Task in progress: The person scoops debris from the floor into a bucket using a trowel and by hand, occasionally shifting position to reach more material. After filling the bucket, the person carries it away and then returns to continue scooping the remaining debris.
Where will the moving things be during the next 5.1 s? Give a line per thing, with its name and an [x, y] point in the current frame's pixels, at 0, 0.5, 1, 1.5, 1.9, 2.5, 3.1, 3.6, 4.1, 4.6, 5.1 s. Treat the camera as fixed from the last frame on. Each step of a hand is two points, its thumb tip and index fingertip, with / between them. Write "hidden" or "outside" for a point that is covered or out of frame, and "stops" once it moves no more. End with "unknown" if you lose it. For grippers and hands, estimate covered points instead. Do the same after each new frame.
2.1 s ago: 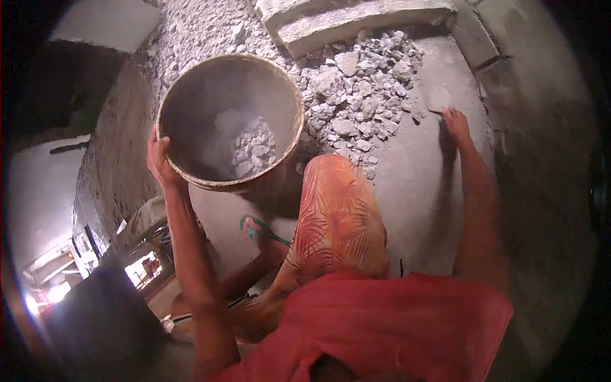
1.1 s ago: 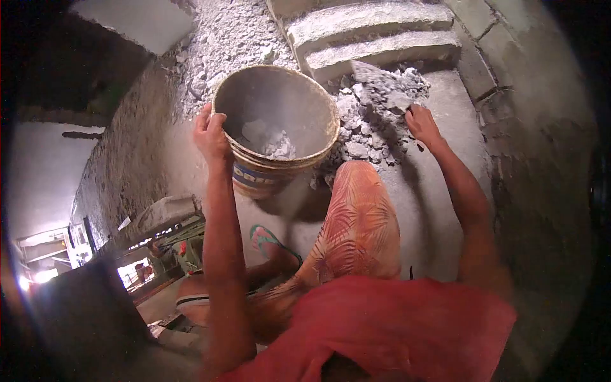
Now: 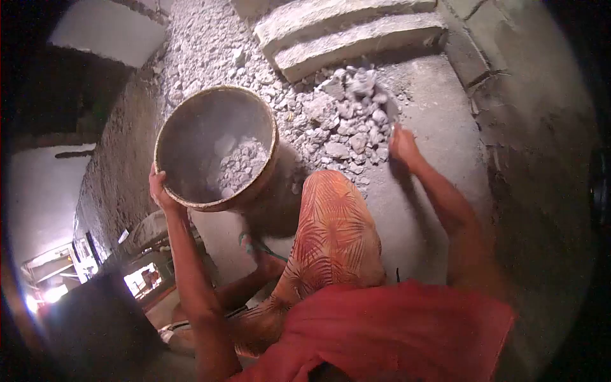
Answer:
dusty plastic bucket: [217, 149] [232, 140] [225, 147] [220, 162] [224, 153] [203, 203] [209, 181] [219, 173] [229, 158] stops
metal trowel: [390, 109] [416, 67] [433, 100] [435, 151] hidden hidden [286, 132] [378, 177] [420, 260] [367, 187] [345, 159]
left hand: [160, 171]/[161, 153] [170, 149]/[170, 132] [167, 162]/[166, 146] [169, 182]/[165, 163] [182, 164]/[184, 156] [161, 179]/[158, 166] [170, 171]/[165, 158] [170, 168]/[168, 152] [169, 173]/[173, 154] [171, 165]/[173, 144] [170, 161]/[169, 142]
right hand: [392, 132]/[396, 128] [408, 89]/[412, 88] [428, 120]/[430, 120] [428, 177]/[428, 177] [366, 155]/[367, 156] [364, 162]/[363, 166] [311, 152]/[323, 142] [392, 210]/[398, 208] [398, 257]/[402, 259] [356, 194]/[359, 198] [345, 171]/[348, 167]

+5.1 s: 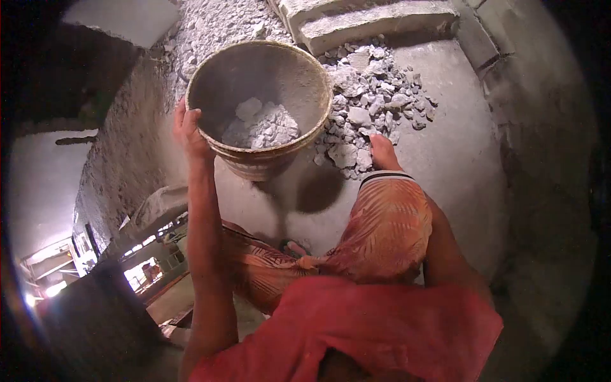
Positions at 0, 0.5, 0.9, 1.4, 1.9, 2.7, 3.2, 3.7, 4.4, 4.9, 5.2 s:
dusty plastic bucket: [259, 108] [245, 115] [241, 124] [227, 97] [253, 84] [254, 98] [248, 90] [258, 79] [250, 91] [248, 91] [244, 90]
metal trowel: [369, 130] [394, 126] [281, 68] [459, 153] [393, 109] [328, 57] [418, 86] [394, 88] [375, 54] [370, 118] [378, 117]
left hand: [193, 107]/[193, 90] [192, 110]/[185, 96] [191, 111]/[183, 96] [168, 103]/[171, 86] [191, 70]/[189, 59] [204, 93]/[189, 80] [186, 99]/[178, 81] [201, 67]/[196, 53] [198, 81]/[190, 66] [187, 94]/[180, 78] [187, 89]/[180, 75]
right hand: [370, 141]/[372, 138] [396, 136]/[400, 145] [344, 88]/[355, 69] [452, 166]/[453, 170] [399, 114]/[400, 118] [370, 87]/[376, 82] [424, 95]/[425, 98] [400, 87]/[403, 94] [410, 97]/[412, 93] [374, 123]/[375, 128] [381, 123]/[382, 127]

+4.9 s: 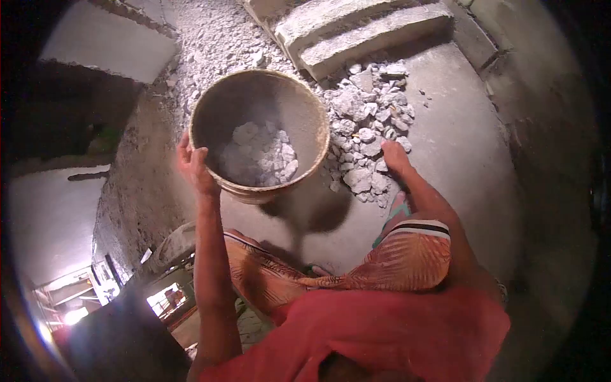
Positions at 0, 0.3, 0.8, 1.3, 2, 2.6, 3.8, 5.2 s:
dusty plastic bucket: [260, 136] [256, 134] [266, 140] [254, 139] [270, 123] [265, 140] [228, 146] [222, 163]
metal trowel: [380, 139] [387, 138] [343, 91] [442, 138] [389, 119] [301, 87] [328, 153] [380, 231]
left hand: [200, 145]/[190, 128] [199, 140]/[189, 124] [218, 142]/[204, 124] [197, 155]/[187, 133] [213, 110]/[206, 94] [224, 112]/[215, 98] [173, 154]/[174, 134] [174, 182]/[177, 175]
right hand: [384, 144]/[386, 148] [391, 143]/[393, 147] [379, 130]/[386, 128] [447, 154]/[447, 156] [397, 119]/[401, 125] [342, 95]/[358, 83] [339, 149]/[346, 155] [410, 217]/[414, 215]

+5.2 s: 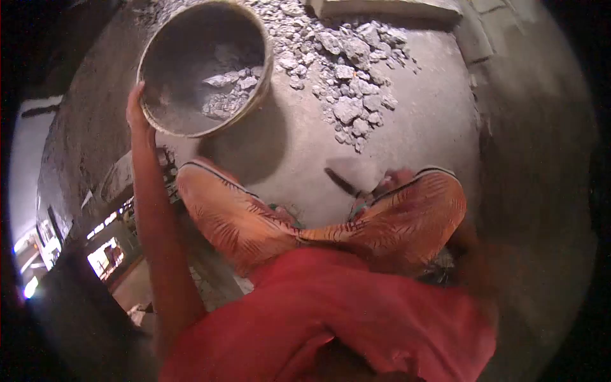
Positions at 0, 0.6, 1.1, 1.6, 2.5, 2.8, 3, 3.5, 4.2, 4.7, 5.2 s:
dusty plastic bucket: [204, 69] [225, 52] [232, 49] [206, 56] [193, 80] [210, 86] [208, 91] [211, 97] [183, 73] [186, 71] [216, 31]
metal trowel: [357, 176] [361, 89] [360, 10] [344, 2] [351, 165] [346, 109] [351, 73] [364, 92] [394, 106] [397, 115] [369, 68]
left hand: [142, 82]/[146, 77] [162, 76]/[164, 70] [175, 64]/[162, 57] [145, 71]/[145, 64] [140, 109]/[139, 106] [228, 76]/[208, 67] [254, 75]/[237, 74] [250, 73]/[237, 77] [244, 78]/[230, 79] [147, 103]/[127, 104] [154, 59]/[143, 54]
right hand: [391, 165]/[393, 165] [370, 91]/[376, 93] [401, 26]/[412, 25] [385, 34]/[390, 29] [380, 146]/[380, 138] [372, 94]/[375, 85] [374, 88]/[380, 81] [394, 102]/[399, 94] [377, 111]/[380, 108] [398, 131]/[399, 132] [368, 67]/[368, 76]

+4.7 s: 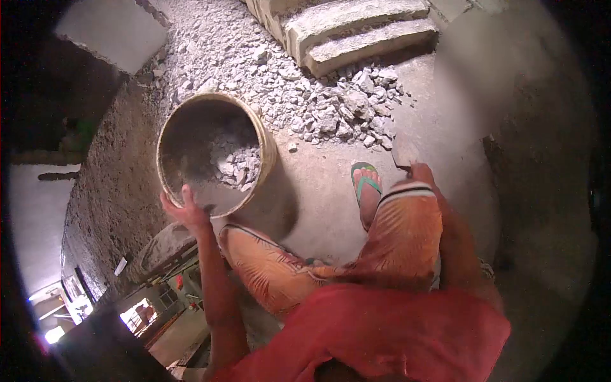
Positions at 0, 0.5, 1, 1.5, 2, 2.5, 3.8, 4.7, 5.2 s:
dusty plastic bucket: [216, 155] [235, 116] [261, 100] [278, 94] [239, 115] [258, 101] [243, 100] [238, 98] [231, 113]
metal trowel: [405, 151] [370, 116] [372, 94] [308, 44] [422, 99] [362, 92] [414, 70] [362, 56] [381, 75]
left hand: [186, 187]/[165, 187] [187, 149]/[174, 143] [225, 131]/[199, 116] [249, 124]/[217, 107] [194, 147]/[179, 131] [214, 130]/[192, 111] [198, 129]/[179, 115] [184, 118]/[174, 103] [181, 140]/[172, 125]
right hand: [409, 166]/[410, 166] [370, 116]/[372, 123] [390, 105]/[395, 119] [360, 81]/[361, 76] [434, 109]/[436, 112] [369, 94]/[374, 99] [413, 82]/[415, 85] [378, 82]/[384, 83] [385, 95]/[385, 99]

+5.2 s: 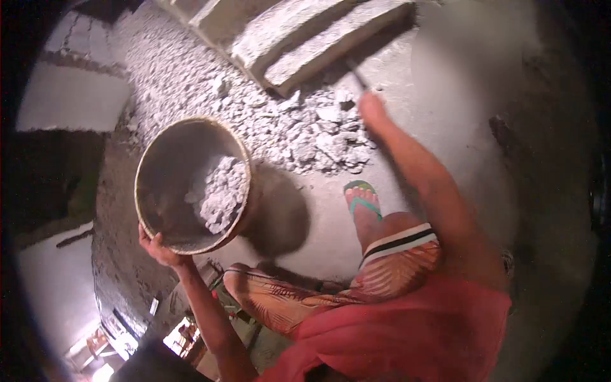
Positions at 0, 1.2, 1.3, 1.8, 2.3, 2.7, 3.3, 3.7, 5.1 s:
dusty plastic bucket: [195, 185] [192, 220] [195, 216] [193, 192] [190, 194] [188, 195] [184, 202] [190, 192] [188, 191]
metal trowel: [357, 74] hidden hidden [342, 143] [343, 146] [348, 152] [328, 135] [184, 137] [327, 125]
left hand: [157, 233]/[146, 218] [174, 265]/[177, 255] [173, 262]/[177, 253] [158, 232]/[161, 231] [158, 229]/[147, 219] [153, 225]/[139, 222] [156, 234]/[144, 229] [160, 223]/[150, 219] [153, 226]/[143, 219]
right hand: [365, 98]/[368, 102] [412, 230]/[412, 233] [408, 226]/[409, 227] [344, 143]/[348, 146] [343, 145]/[347, 149] [352, 147]/[364, 156] [347, 139]/[360, 148] [238, 128]/[240, 109] [347, 134]/[356, 133]

